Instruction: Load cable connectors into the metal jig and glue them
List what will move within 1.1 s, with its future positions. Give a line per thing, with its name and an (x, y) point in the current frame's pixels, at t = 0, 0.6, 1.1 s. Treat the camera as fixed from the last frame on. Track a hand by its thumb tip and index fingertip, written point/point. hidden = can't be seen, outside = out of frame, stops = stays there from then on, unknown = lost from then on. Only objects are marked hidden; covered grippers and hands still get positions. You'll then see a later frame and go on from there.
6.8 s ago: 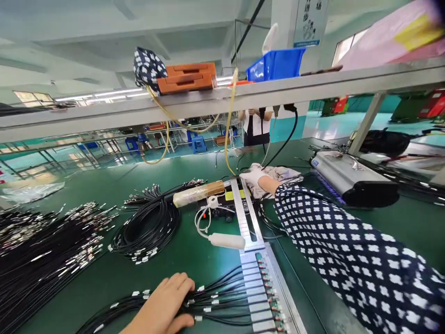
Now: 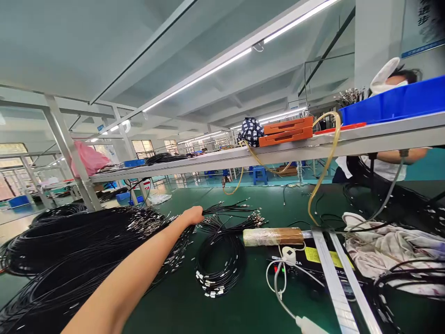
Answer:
black cable bundle with metal connectors: (198, 216) (180, 232) outside
left hand: (207, 219)/(204, 215) (196, 231)/(193, 225) unknown

